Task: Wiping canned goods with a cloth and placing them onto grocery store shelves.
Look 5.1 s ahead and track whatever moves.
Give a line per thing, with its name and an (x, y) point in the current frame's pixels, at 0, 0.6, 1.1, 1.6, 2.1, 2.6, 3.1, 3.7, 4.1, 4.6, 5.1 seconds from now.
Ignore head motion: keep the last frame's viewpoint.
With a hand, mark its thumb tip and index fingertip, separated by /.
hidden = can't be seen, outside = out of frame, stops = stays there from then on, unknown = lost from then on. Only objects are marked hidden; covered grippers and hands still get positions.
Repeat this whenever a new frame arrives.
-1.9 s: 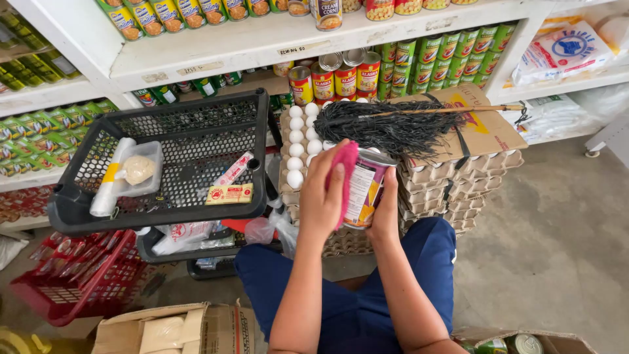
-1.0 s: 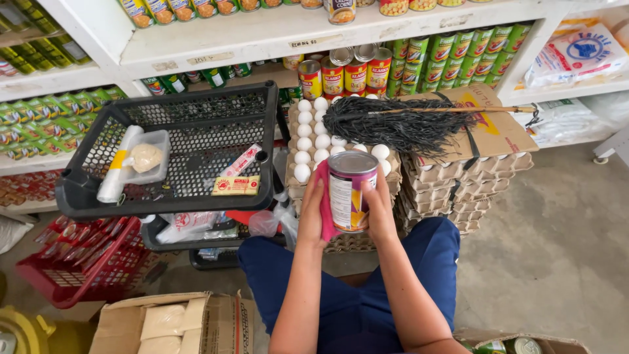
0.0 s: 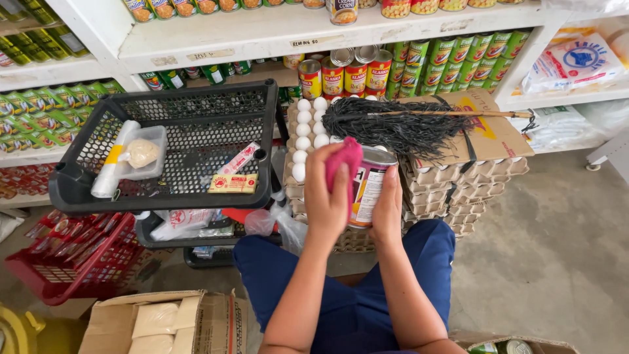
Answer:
pink cleaning cloth: (344, 172) (346, 173) (343, 185) (309, 198) (338, 201) (344, 170) (349, 166) (369, 173) (349, 195) (322, 224) (329, 201)
purple Relish cream corn can: (370, 188) (369, 187) (368, 190) (337, 196) (363, 183) (368, 189) (374, 191) (385, 192) (385, 181) (340, 204) (347, 192)
left hand: (344, 162)/(340, 147) (348, 161)/(345, 149) (350, 182)/(345, 163) (310, 185)/(308, 165) (378, 217)/(384, 194) (355, 181)/(346, 151) (350, 163)/(350, 141) (368, 172)/(370, 152) (397, 230)/(405, 207) (307, 189)/(328, 173) (328, 200)/(316, 177)
right hand: (395, 170)/(375, 160) (397, 168)/(382, 156) (397, 168)/(367, 163) (334, 187)/(342, 154) (387, 173)/(371, 152) (394, 173)/(377, 151) (404, 172)/(388, 149) (413, 174)/(395, 152) (416, 174)/(400, 150) (330, 200)/(363, 173) (362, 180)/(355, 169)

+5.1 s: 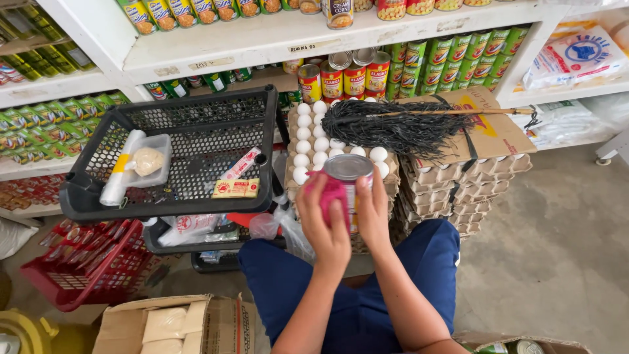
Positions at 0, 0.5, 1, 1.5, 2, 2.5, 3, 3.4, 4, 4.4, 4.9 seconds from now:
pink cleaning cloth: (331, 199) (340, 181) (347, 181) (331, 191) (325, 200) (291, 207) (286, 217) (293, 215) (316, 232) (308, 200) (281, 213)
purple Relish cream corn can: (350, 190) (363, 194) (371, 183) (364, 190) (354, 198) (318, 167) (326, 182) (337, 185) (355, 191) (338, 208) (346, 204)
left hand: (330, 197)/(318, 175) (339, 172)/(340, 157) (368, 193)/(367, 167) (350, 198)/(341, 170) (318, 186)/(322, 168) (306, 208)/(292, 198) (314, 221)/(308, 208) (312, 220)/(306, 206) (335, 236)/(330, 229) (307, 205)/(290, 189) (324, 228)/(328, 212)
right hand: (364, 177)/(357, 166) (389, 173)/(365, 166) (395, 173)/(369, 168) (367, 180)/(365, 167) (390, 174)/(363, 159) (339, 143)/(316, 147) (342, 160)/(319, 164) (360, 169)/(332, 165) (383, 179)/(353, 164) (316, 213)/(352, 185) (328, 205)/(358, 176)

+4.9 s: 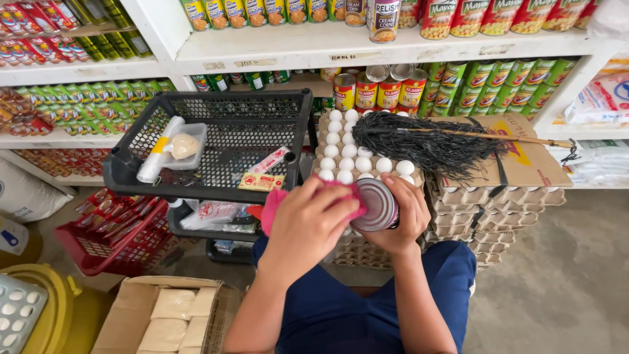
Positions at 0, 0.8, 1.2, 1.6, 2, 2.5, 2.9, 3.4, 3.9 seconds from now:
pink cleaning cloth: (310, 205) (326, 220) (342, 205) (338, 202) (321, 166) (329, 151) (333, 148) stops
purple Relish cream corn can: (374, 206) (381, 212) (386, 209) (384, 206) (391, 186) (398, 177) (394, 115) (340, 38) (341, 9)
left hand: (349, 225)/(357, 209) (370, 265)/(377, 251) (382, 241)/(396, 223) (376, 228)/(387, 212) (339, 156)/(339, 140) (359, 145)/(348, 128) (379, 150)/(374, 106) (348, 65)/(326, 44) (340, 29)/(331, 12)
right hand: (355, 204)/(390, 180) (363, 211)/(401, 184) (364, 212)/(400, 184) (362, 207)/(396, 178) (372, 187)/(403, 157) (429, 163)/(396, 152) (398, 119)/(412, 116) (331, 58)/(359, 17) (332, 23)/outside

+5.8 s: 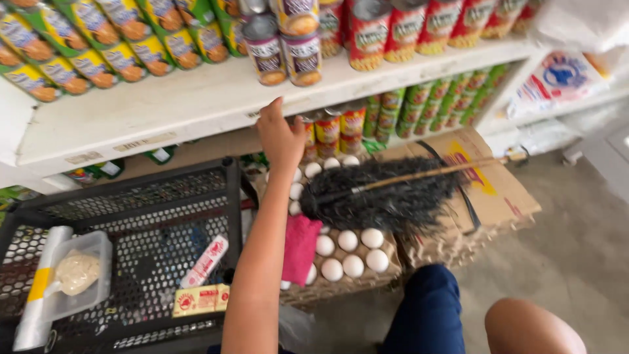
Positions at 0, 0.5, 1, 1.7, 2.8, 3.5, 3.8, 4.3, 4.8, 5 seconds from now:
pink cleaning cloth: (298, 249) (298, 249) (298, 249) (298, 249) (298, 249) (298, 249) (298, 249) (282, 258) outside outside
purple Relish cream corn can: hidden hidden hidden hidden hidden outside outside (435, 304) (407, 284) (397, 325)
left hand: (304, 122)/(282, 97) (573, 306)/(589, 296) outside outside outside outside/(552, 350) outside/(436, 306) (303, 257)/(289, 232) outside outside

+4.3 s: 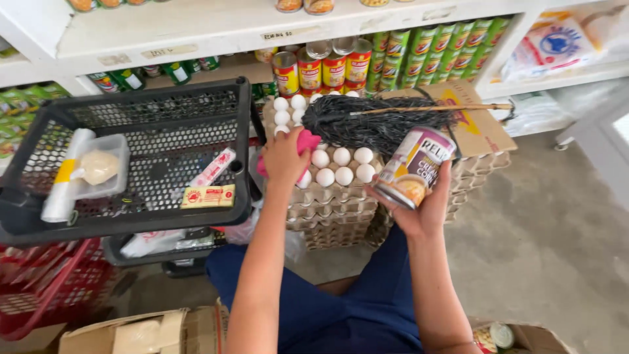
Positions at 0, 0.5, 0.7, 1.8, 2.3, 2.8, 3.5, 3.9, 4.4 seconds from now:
pink cleaning cloth: (290, 152) (377, 183) (371, 171) (385, 238) (381, 196) (374, 211) (356, 206) (355, 200) (377, 214)
purple Relish cream corn can: (414, 168) (393, 140) (381, 164) (414, 188) (397, 209) (397, 207) (382, 194) (383, 207) (393, 194)
left hand: (309, 147)/(299, 122) (413, 208)/(410, 171) (386, 174)/(376, 134) (412, 265)/(422, 234) (384, 196)/(382, 162) (375, 208)/(375, 179) (369, 206)/(359, 177) (358, 190)/(358, 168) (404, 234)/(398, 203)
right hand: (452, 164)/(406, 151) (430, 140)/(402, 122) (404, 160)/(379, 136) (453, 193)/(409, 175) (434, 201)/(405, 178) (435, 202)/(412, 177) (399, 186)/(386, 164) (417, 192)/(392, 173) (415, 196)/(395, 178)

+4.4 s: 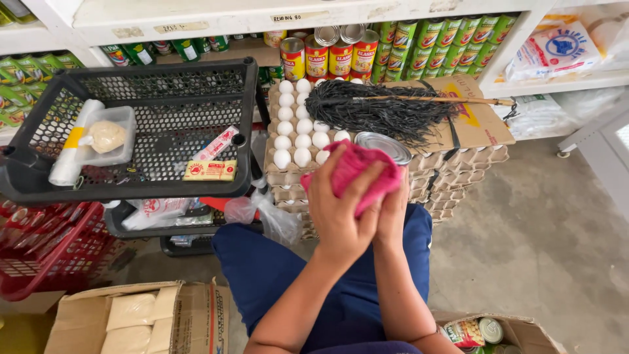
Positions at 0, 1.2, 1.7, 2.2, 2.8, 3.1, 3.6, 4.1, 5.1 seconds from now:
pink cleaning cloth: (358, 175) (326, 176) (342, 179) (332, 161) (333, 172) (342, 186) (331, 175) (332, 187) (313, 180)
purple Relish cream corn can: (379, 167) (356, 189) (371, 175) (361, 186) (361, 187) (371, 173) (361, 186) (361, 174) (371, 172)
left hand: (381, 193)/(377, 162) (328, 169)/(326, 144) (369, 190)/(363, 158) (344, 167)/(334, 134) (331, 153)/(338, 141) (364, 197)/(359, 171) (331, 157)/(336, 144) (362, 197)/(363, 172) (318, 175)/(310, 164)
right hand: (399, 169)/(382, 153) (371, 184)/(356, 159) (384, 172)/(366, 157) (390, 170)/(363, 158) (395, 168)/(366, 154) (398, 169)/(370, 158) (395, 166)/(364, 154) (374, 166)/(370, 145) (411, 157)/(372, 145)

